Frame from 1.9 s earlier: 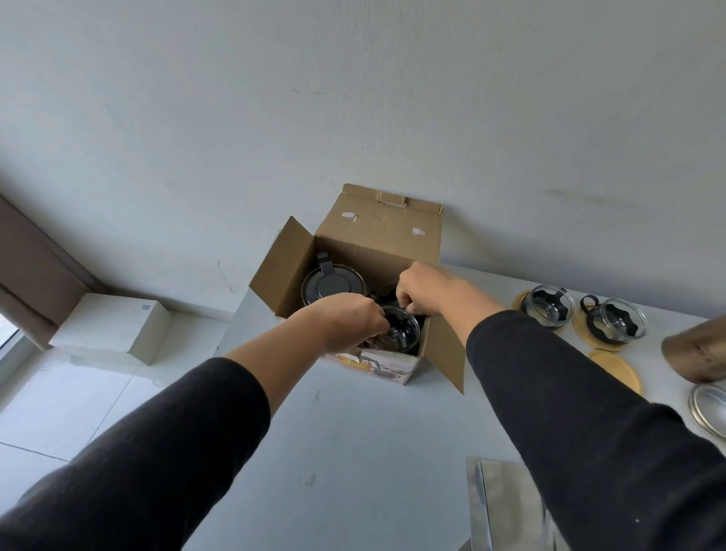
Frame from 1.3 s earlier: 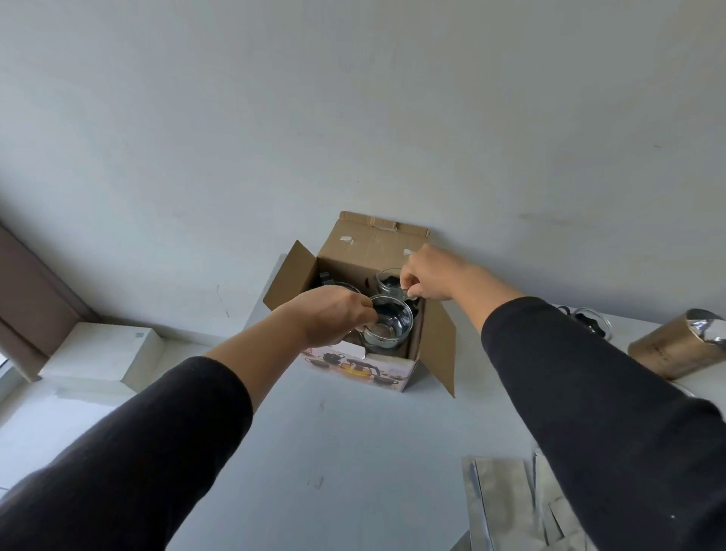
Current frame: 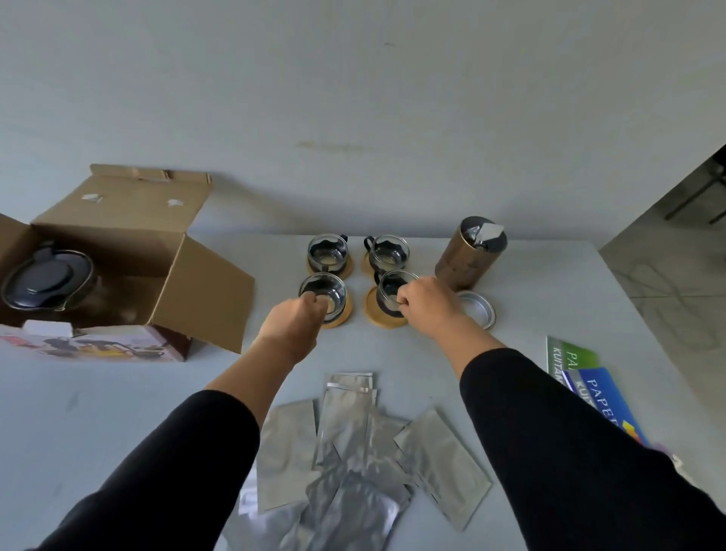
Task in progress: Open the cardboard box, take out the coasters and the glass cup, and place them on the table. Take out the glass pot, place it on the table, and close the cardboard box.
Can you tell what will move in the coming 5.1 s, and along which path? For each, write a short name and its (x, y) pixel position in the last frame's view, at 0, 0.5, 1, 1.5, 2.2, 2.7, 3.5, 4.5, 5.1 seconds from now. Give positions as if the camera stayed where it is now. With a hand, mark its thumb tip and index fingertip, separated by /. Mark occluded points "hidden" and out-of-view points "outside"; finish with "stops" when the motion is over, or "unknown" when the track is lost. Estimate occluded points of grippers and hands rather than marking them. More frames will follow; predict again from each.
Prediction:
glass cup with black handle: (324, 296) (327, 302) (329, 302) (330, 296) (331, 296) (330, 297) (340, 295) stops
glass cup with black handle: (397, 292) (388, 298) (385, 299) (385, 297) (385, 297) (383, 297) (391, 300) stops
glass teapot with black lid: (54, 284) (54, 284) (54, 284) (54, 284) (54, 284) (54, 284) (65, 282) (64, 282) (12, 251)
left hand: (305, 316)/(312, 310) (300, 317)/(311, 312) (296, 314)/(311, 309) (295, 308)/(310, 304) (296, 302)/(313, 295) (295, 301)/(320, 282) outside/(3, 267) outside outside
right hand: (413, 302)/(408, 309) (399, 302)/(394, 301) (394, 302)/(392, 301) (396, 304)/(393, 305) (391, 303)/(389, 304) (380, 301)/(386, 294) (148, 264)/(173, 266) (55, 312)/(79, 264) outside/(26, 234)

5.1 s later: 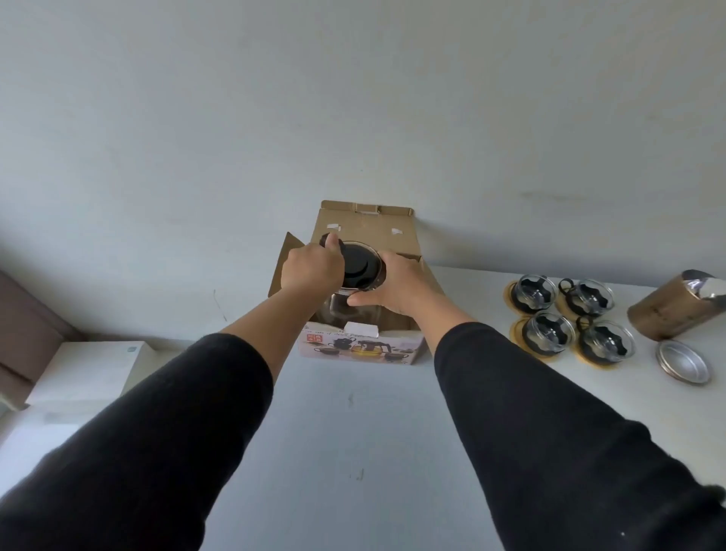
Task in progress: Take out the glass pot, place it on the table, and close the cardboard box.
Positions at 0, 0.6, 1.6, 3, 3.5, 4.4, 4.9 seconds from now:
glass teapot with black lid: (355, 276) (460, 243) (484, 293) stops
cardboard box with red lid: (361, 309) (361, 309) (361, 309) (331, 306) (309, 300) (323, 304) (329, 303)
left hand: (320, 241)/(318, 231) (442, 184)/(431, 197) (476, 249)/(472, 287) (246, 311)/(243, 279) (231, 308)/(236, 279) (268, 266)/(260, 258) (268, 220)/(283, 233)
right hand: (344, 301)/(363, 263) (451, 257)/(480, 223) (482, 305)/(500, 281) (394, 320)/(405, 339) (396, 292)/(406, 277) (358, 281)/(364, 274) (381, 232)/(371, 252)

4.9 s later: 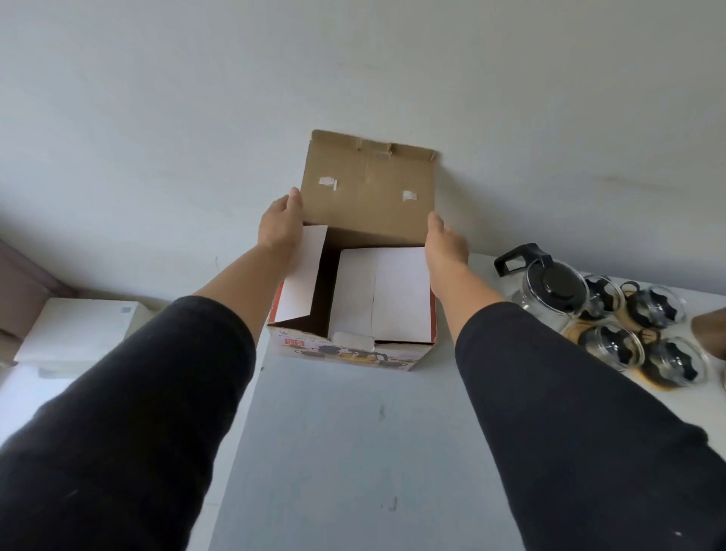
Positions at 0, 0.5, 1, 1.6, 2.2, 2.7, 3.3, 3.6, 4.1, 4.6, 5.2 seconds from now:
cardboard box with red lid: (356, 293) (357, 302) (360, 314) (364, 317) (360, 312) (364, 312) (361, 307) (361, 307) (364, 303) (364, 300) (402, 276)
left hand: (294, 191)/(310, 208) (270, 187)/(306, 212) (309, 296)/(303, 277) (306, 323)/(307, 293) (278, 310)/(303, 287) (292, 313)/(306, 296) (298, 314)/(309, 300) (293, 316)/(303, 302) (315, 319)/(313, 291) (317, 318)/(284, 278) (365, 285)/(336, 251)
right hand: (433, 217)/(418, 241) (484, 231)/(448, 245) (382, 355)/(382, 333) (415, 355)/(405, 389) (433, 344)/(439, 331) (432, 333)/(424, 342) (433, 339)/(432, 341) (428, 346)/(449, 348) (348, 362)/(364, 341) (374, 329)/(438, 302) (434, 297)/(485, 277)

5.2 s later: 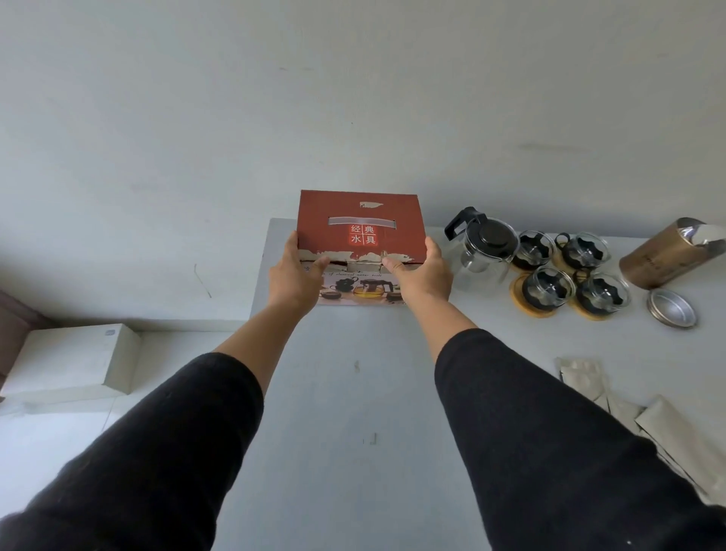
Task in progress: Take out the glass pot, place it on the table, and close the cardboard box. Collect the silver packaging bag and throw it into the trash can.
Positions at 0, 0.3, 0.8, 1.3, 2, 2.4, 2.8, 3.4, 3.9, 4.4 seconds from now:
bunch of silver packaging bags: (635, 423) (635, 423) (635, 423) (635, 423) (609, 452) (600, 441) (607, 437) (611, 442) (601, 426) (594, 421)
left hand: (325, 252)/(297, 228) (325, 252)/(293, 226) (364, 285)/(335, 270) (550, 375)/(510, 358) (568, 439)/(506, 421) (585, 432)/(518, 430) (628, 425)/(556, 425) (667, 501)/(589, 395) (631, 463)/(566, 400) (623, 449)/(581, 426)
right hand: (386, 256)/(429, 236) (386, 254)/(431, 234) (459, 280)/(497, 259) (647, 381)/(658, 356) (703, 455)/(707, 425) (666, 450)/(685, 418) (622, 439)/(644, 417) (613, 440)/(641, 398) (608, 421)/(630, 385) (615, 418)/(629, 389)

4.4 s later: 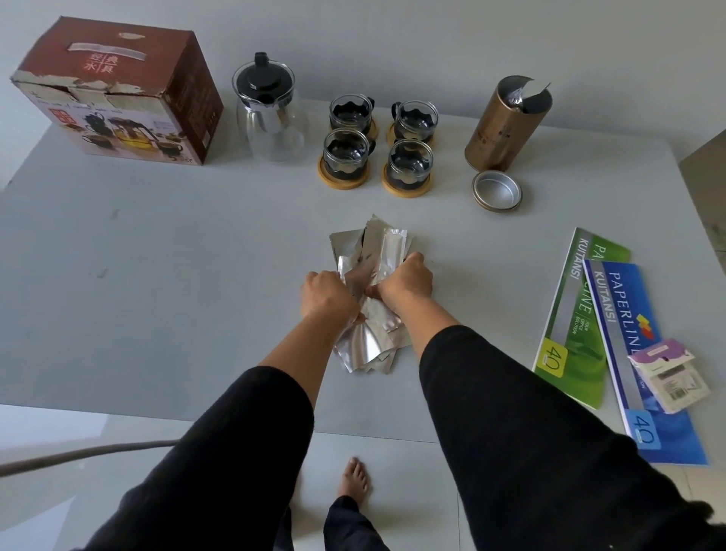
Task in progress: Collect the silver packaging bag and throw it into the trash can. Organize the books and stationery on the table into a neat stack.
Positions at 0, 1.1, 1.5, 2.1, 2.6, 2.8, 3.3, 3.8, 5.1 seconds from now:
bunch of silver packaging bags: (370, 295) (427, 305) (582, 436) outside (578, 506) (574, 504) (566, 502) (566, 502) hidden
blue Paperline receipt book: (642, 358) (642, 358) (642, 358) (642, 358) (642, 358) (642, 358) (642, 358) (642, 358) (598, 341)
green Paperline receipt book: (579, 318) (579, 318) (579, 318) (579, 318) (579, 318) (579, 318) (579, 318) (579, 318) (628, 248)
small purple and white stationery packet: (669, 376) (669, 376) (669, 376) (669, 376) (669, 376) (669, 376) (669, 376) (669, 376) (583, 342)
left hand: (363, 313)/(337, 292) (416, 324)/(390, 271) (591, 482)/(551, 383) outside/(677, 529) (600, 509)/(587, 490) (618, 499)/(598, 473) (693, 513)/(676, 518) outside (591, 328)/(561, 319)
right hand: (369, 286)/(407, 264) (438, 302)/(477, 296) (628, 470)/(667, 471) outside (610, 527)/(612, 543) (620, 518)/(612, 531) outside outside (577, 328)/(614, 336)

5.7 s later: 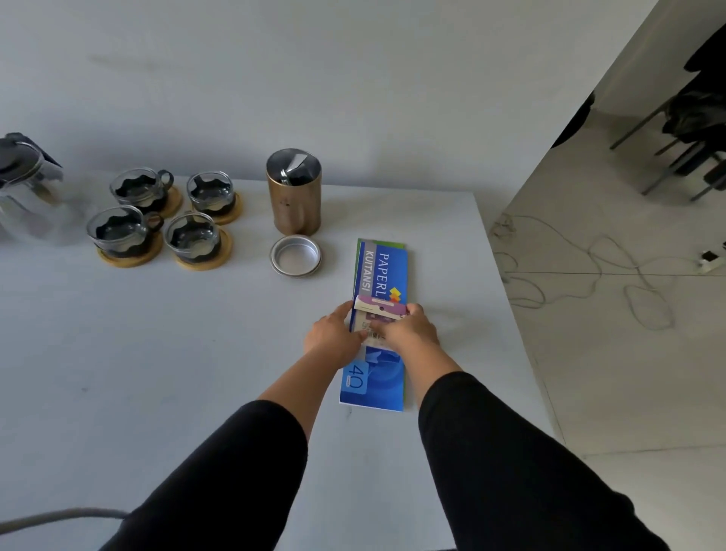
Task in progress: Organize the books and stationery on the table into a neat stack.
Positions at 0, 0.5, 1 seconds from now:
green Paperline receipt book: (386, 244) (377, 228) hidden
small purple and white stationery packet: (379, 320) (381, 305) (379, 297)
left hand: (366, 326)/(349, 300) (393, 377)/(391, 286) (387, 371)/(397, 291)
right hand: (368, 318)/(398, 310) (371, 252)/(386, 233) (358, 240)/(373, 224)

